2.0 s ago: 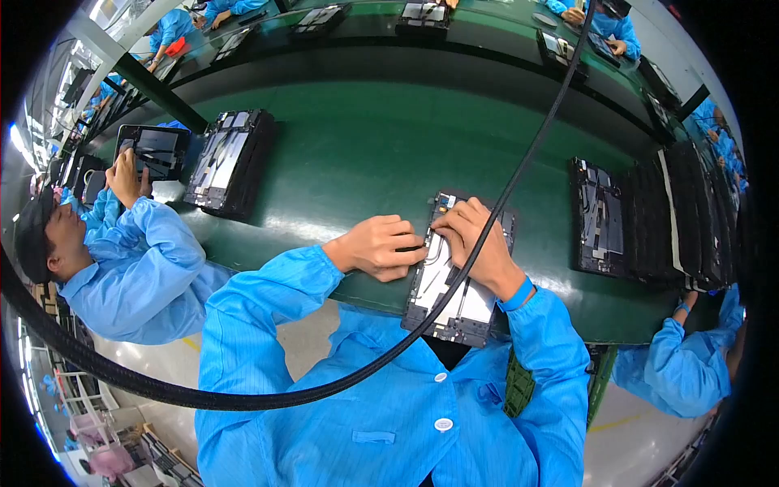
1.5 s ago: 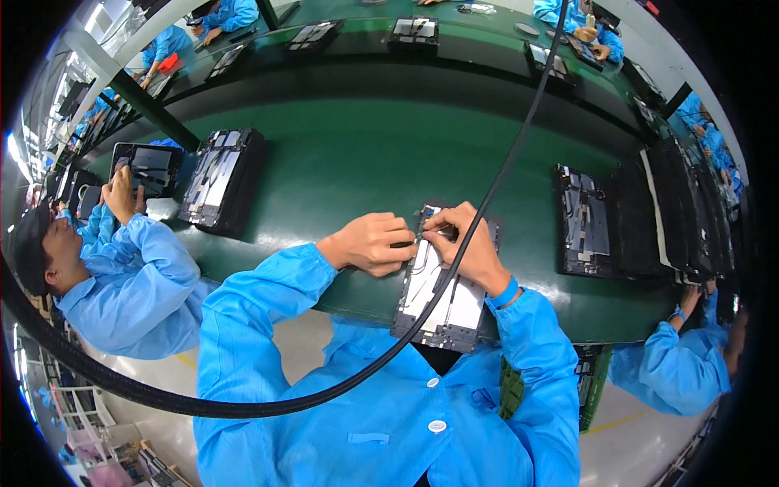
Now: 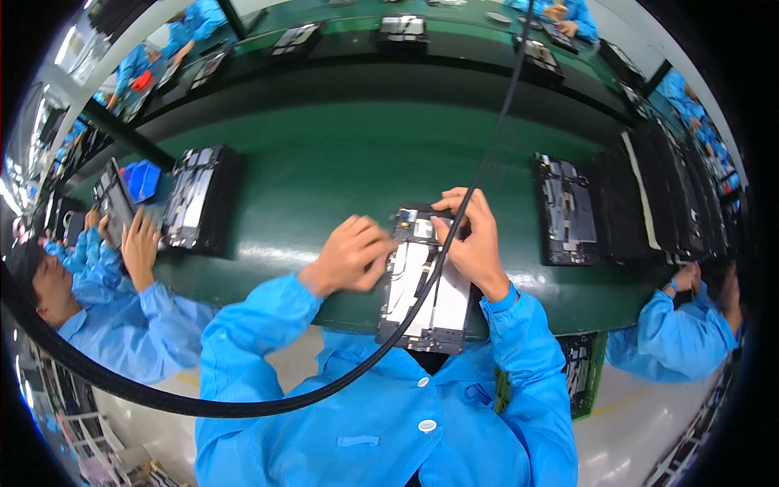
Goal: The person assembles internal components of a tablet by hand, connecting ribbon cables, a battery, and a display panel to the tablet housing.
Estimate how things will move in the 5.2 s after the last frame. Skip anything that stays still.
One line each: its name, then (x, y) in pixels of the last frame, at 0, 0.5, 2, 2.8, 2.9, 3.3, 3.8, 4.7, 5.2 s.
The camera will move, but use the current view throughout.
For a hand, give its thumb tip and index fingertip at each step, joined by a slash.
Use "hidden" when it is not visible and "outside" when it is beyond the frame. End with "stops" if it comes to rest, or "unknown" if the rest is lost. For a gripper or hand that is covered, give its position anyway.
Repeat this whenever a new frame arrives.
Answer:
open black tablet housing with silver panel: (428, 280) (422, 185) (160, 232) stops
open black tablet housing with silver panel: (567, 209) (563, 202) (433, 289) stops
left hand: (378, 264)/(393, 253) (412, 239)/(441, 224) (394, 263)/(419, 206) (393, 267)/(417, 212) (393, 268)/(419, 212) (394, 266)/(421, 216) (392, 266)/(423, 216) (396, 269)/(398, 255) (410, 277)/(419, 263)
right hand: (440, 225)/(439, 209) (544, 255)/(564, 229) (430, 228)/(433, 217) (427, 247)/(436, 241) (427, 245)/(436, 239) (427, 254)/(435, 246) (432, 258)/(437, 254) (435, 258)/(439, 253) (468, 250)/(474, 249)

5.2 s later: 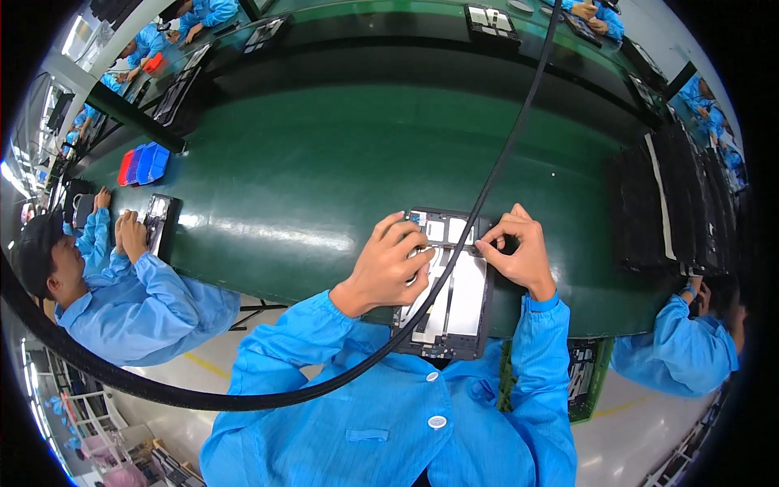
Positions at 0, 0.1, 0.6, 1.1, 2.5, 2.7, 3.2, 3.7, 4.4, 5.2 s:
left hand: (420, 270)/(430, 256) (429, 279)/(440, 265) (457, 308)/(455, 305) (458, 294)/(459, 287) (451, 282)/(464, 273) (447, 283)/(466, 273) (449, 283)/(467, 269) (449, 284)/(465, 269) (459, 283)/(472, 271) (387, 314)/(401, 305)
right hand: (482, 246)/(488, 245) (485, 250)/(492, 252) (485, 260)/(499, 260) (485, 265)/(494, 264) (471, 244)/(480, 244) (470, 243)/(478, 242) (463, 235)/(470, 237) (479, 254)/(472, 206) (488, 260)/(480, 213) (429, 285)/(425, 277)

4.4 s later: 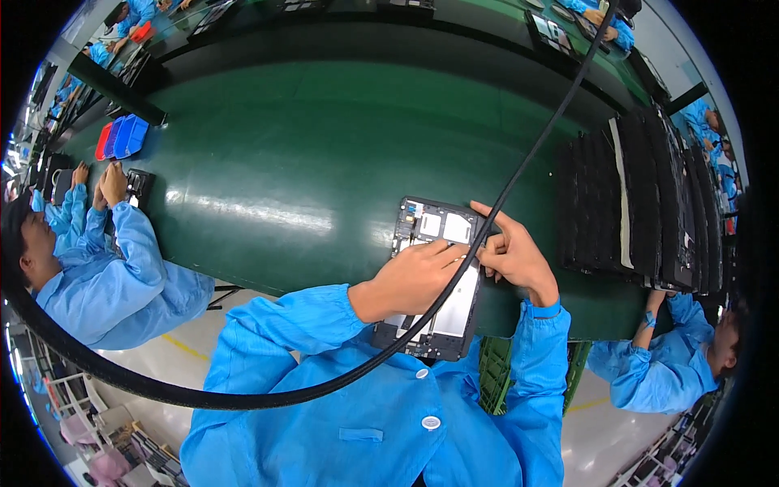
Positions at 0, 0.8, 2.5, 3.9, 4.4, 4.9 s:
open black tablet housing with silver panel: (432, 279) (409, 287) (429, 284) stops
left hand: (446, 277)/(460, 265) (369, 305)/(385, 296) (370, 278)/(391, 271) (382, 249)/(391, 239) (377, 237)/(398, 230) (384, 241)/(400, 228)
right hand: (476, 255)/(471, 205) (415, 277)/(411, 270) (420, 253)/(414, 240) (416, 222)/(407, 212) (419, 226)/(406, 182) (418, 222)/(408, 185)

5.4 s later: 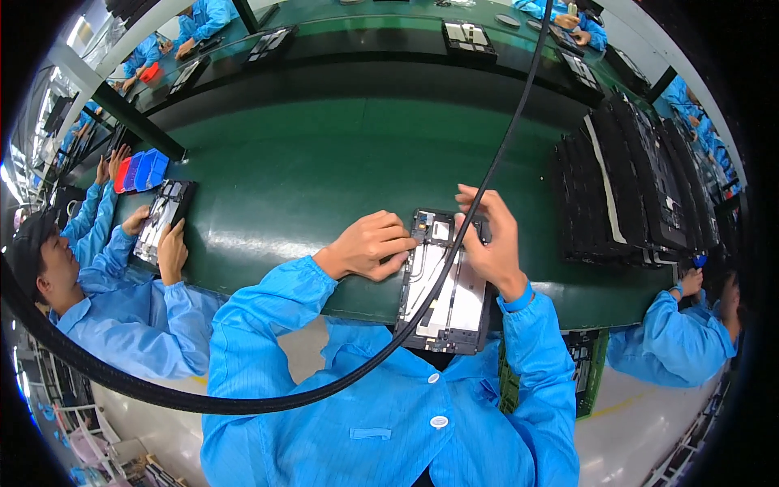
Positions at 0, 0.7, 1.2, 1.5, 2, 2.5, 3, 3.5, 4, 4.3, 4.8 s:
open black tablet housing with silver panel: (446, 281) (470, 259) (414, 95) (340, 96) stops
open black tablet housing with silver panel: (654, 177) (654, 177) (658, 171) (658, 167) (643, 148) (447, 260) (434, 273) stops
left hand: (402, 255)/(415, 243) (426, 329)/(452, 305) (400, 137)/(410, 115) (394, 166)/(412, 140) (402, 177)/(420, 150) (403, 228)/(412, 194) (396, 242)/(410, 194) (398, 247)/(413, 192) (401, 249)/(433, 197) stops
right hand: (458, 221)/(458, 191) (632, 235)/(665, 202) (643, 233)/(674, 199) (664, 233)/(680, 182) (656, 245)/(657, 194) (433, 341)/(412, 317) (440, 217)/(434, 197) (431, 217)/(435, 202) (441, 221)/(446, 210) (445, 228)/(449, 219) (454, 234)/(448, 228)

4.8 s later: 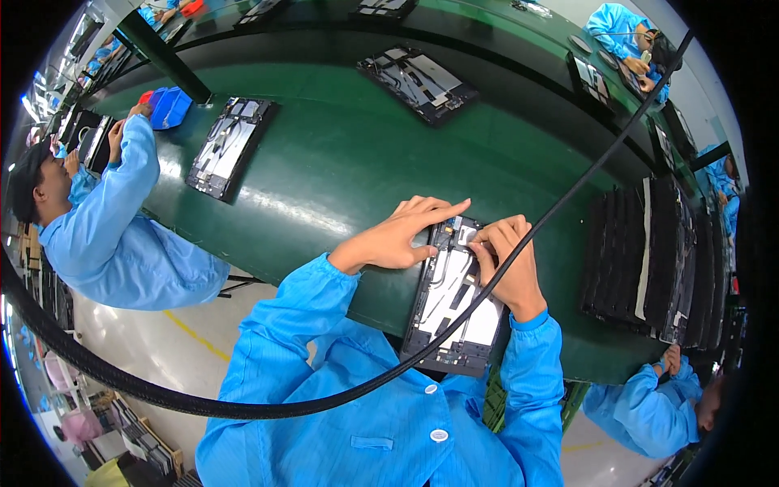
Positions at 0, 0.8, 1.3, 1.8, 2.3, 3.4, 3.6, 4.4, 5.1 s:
left hand: (429, 254)/(469, 205) (432, 250)/(466, 201) (427, 254)/(440, 245) (428, 265)/(439, 250) (433, 265)/(442, 251) (478, 309)/(483, 299) (472, 301)/(487, 287) (476, 299)/(493, 285) (477, 296)/(481, 287)
right hand: (481, 251)/(477, 244) (469, 245)/(480, 241) (475, 253)/(482, 252) (476, 265)/(482, 261) (495, 262)/(500, 262) (512, 267)/(516, 264) (513, 270)/(516, 247) (514, 269)/(516, 246) (495, 240)/(504, 226)

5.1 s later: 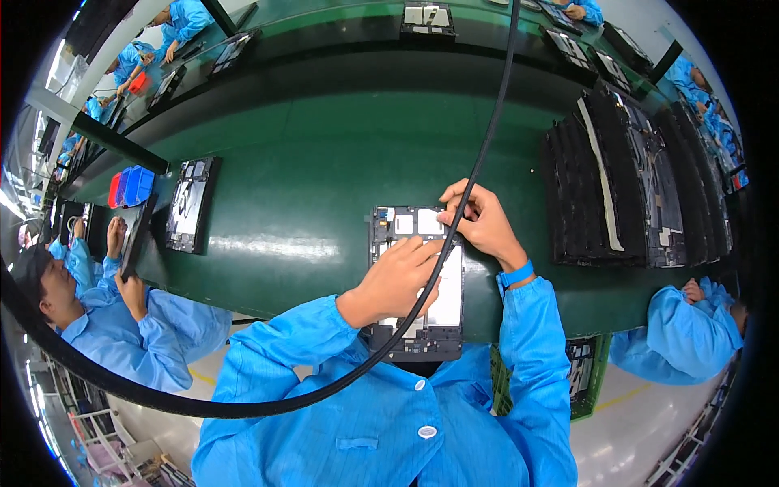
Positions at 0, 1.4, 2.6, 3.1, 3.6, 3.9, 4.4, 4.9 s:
left hand: (434, 279)/(435, 269) (429, 273)/(425, 267) (397, 300)/(402, 282) (373, 265)/(377, 249) (355, 300)/(368, 285) (359, 311)/(379, 296) (363, 316)/(381, 301) (366, 314)/(380, 301)
right hand: (439, 219)/(445, 202) (453, 242)/(433, 196) (458, 242)/(441, 193) (457, 240)/(440, 191) (408, 288)/(398, 275) (395, 291)/(390, 285) (405, 294)/(395, 287) (400, 268)/(386, 258)

